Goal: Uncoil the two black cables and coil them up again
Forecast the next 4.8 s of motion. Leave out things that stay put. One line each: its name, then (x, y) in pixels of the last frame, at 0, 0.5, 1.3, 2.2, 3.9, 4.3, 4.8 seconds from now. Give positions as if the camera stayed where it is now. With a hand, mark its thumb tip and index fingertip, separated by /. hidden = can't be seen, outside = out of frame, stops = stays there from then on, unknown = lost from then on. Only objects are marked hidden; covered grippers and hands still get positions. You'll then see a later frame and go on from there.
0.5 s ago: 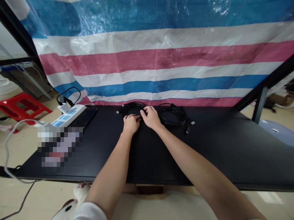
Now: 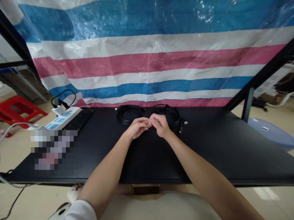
black cable: (168, 115) (168, 115) (167, 116) (158, 107) (160, 105) (157, 105) (152, 106)
left hand: (150, 126)/(150, 122) (127, 114)/(125, 114) (133, 116)/(130, 111) (144, 111)/(142, 117) (104, 113)/(102, 112) (114, 111)/(117, 106) (103, 102)/(106, 109)
right hand: (152, 119)/(150, 126) (178, 110)/(178, 114) (177, 106)/(173, 107) (152, 120)/(151, 117) unknown

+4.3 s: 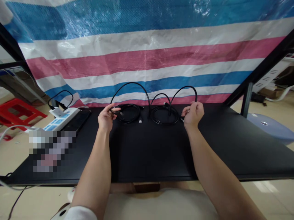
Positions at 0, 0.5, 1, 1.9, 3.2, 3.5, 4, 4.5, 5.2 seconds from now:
black cable: (154, 103) (149, 105) (147, 102) (149, 109) (148, 116) (144, 120) (144, 122) (136, 121) (125, 111)
left hand: (111, 111)/(114, 105) (99, 102)/(103, 109) (78, 116)/(84, 117) (118, 103)/(116, 101) (137, 117)/(137, 123) (134, 117)/(133, 118) (141, 116)/(137, 118) (133, 113)/(124, 119) (129, 117)/(125, 111)
right hand: (193, 99)/(189, 104) (195, 101)/(189, 108) (167, 109)/(185, 105) (164, 107)/(168, 117) (163, 125)/(160, 122) (146, 126)/(156, 123) (148, 120)/(155, 124) (144, 121)/(147, 123) (135, 110)/(136, 112)

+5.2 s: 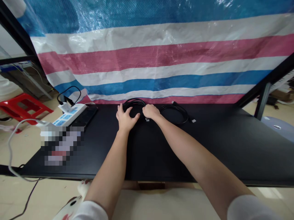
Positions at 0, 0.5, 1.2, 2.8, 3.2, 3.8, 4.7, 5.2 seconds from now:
black cable: (135, 108) (136, 110) (143, 111) stops
black cable: (175, 114) (175, 114) (174, 114) (170, 120) (163, 99) (161, 104) (166, 107) (168, 106)
left hand: (137, 114)/(133, 108) (140, 119)/(145, 116) (143, 117)/(145, 113) (142, 107)/(144, 108) (104, 103)/(110, 107) (109, 106)/(112, 109) (134, 105)/(133, 113) (140, 107)/(136, 118)
right hand: (143, 107)/(144, 110) (151, 108)/(149, 109) (184, 115)/(187, 113) (178, 116)/(176, 115) (203, 104)/(202, 107) (207, 101)/(204, 105) (186, 101)/(188, 107) (188, 98)/(185, 109)

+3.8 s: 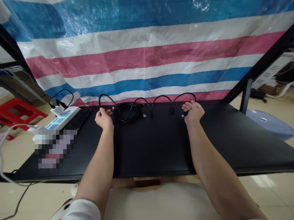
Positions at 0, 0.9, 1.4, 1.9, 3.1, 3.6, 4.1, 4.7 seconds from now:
black cable: (149, 104) (153, 106) (155, 105) (158, 107) (134, 107) (128, 109) (130, 113) (163, 113)
stack of coiled black cables: hidden hidden hidden hidden (127, 113) (127, 113) (128, 116) (163, 114)
left hand: (100, 108)/(104, 110) (124, 105)/(123, 114) (129, 108)/(126, 118) (144, 113)/(139, 111) (116, 99)/(119, 108) (119, 114)/(114, 107) (119, 113)/(119, 112) (131, 116)/(132, 112)
right hand: (193, 98)/(191, 103) (173, 100)/(176, 105) (174, 97)/(172, 107) (164, 105)/(170, 109) (143, 109)/(144, 107) (136, 105)/(135, 104) (134, 118)/(137, 117) (167, 119)/(169, 120)

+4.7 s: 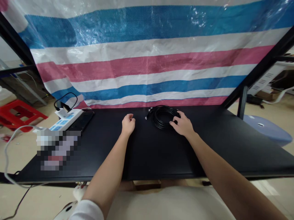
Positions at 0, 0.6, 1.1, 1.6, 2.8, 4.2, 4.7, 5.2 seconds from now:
black cable: (164, 117) (164, 116) (164, 115) (168, 114) (163, 110) (150, 115) (146, 117) (151, 106)
left hand: (133, 119)/(135, 116) (133, 120)/(135, 118) (137, 121)/(136, 122) (136, 120)/(136, 122) (127, 111)/(128, 115) (117, 108)/(119, 117) (118, 108)/(120, 118) (99, 112)/(105, 117)
right hand: (168, 122)/(170, 123) (172, 110)/(173, 109) (174, 118)/(173, 110) (179, 112)/(179, 111) (184, 110)/(180, 111) (178, 111)/(184, 102) (177, 113)/(178, 110) (208, 102)/(199, 111)

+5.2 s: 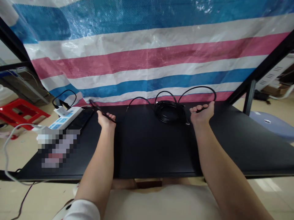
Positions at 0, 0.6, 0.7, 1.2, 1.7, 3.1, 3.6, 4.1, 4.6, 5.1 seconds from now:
black cable: (152, 103) (148, 105) (146, 106) (146, 108) (148, 105) (146, 113) (141, 120) (140, 118) (139, 118) (129, 124)
left hand: (98, 110)/(103, 114) (97, 109)/(103, 112) (101, 107)/(106, 109) (117, 108)/(117, 106) (118, 104)/(119, 108) (138, 109)/(136, 115) (129, 117)/(129, 113) (141, 123)/(137, 115) (146, 130)/(148, 130) (144, 125)/(142, 125)
right hand: (212, 97)/(203, 107) (200, 95)/(191, 102) (185, 98)/(182, 100) (163, 108)/(166, 115) (156, 113)/(169, 115) (149, 114)/(153, 119) (146, 120)/(152, 114) (145, 123)/(144, 123) (149, 118)/(147, 120) (151, 120)/(146, 116)

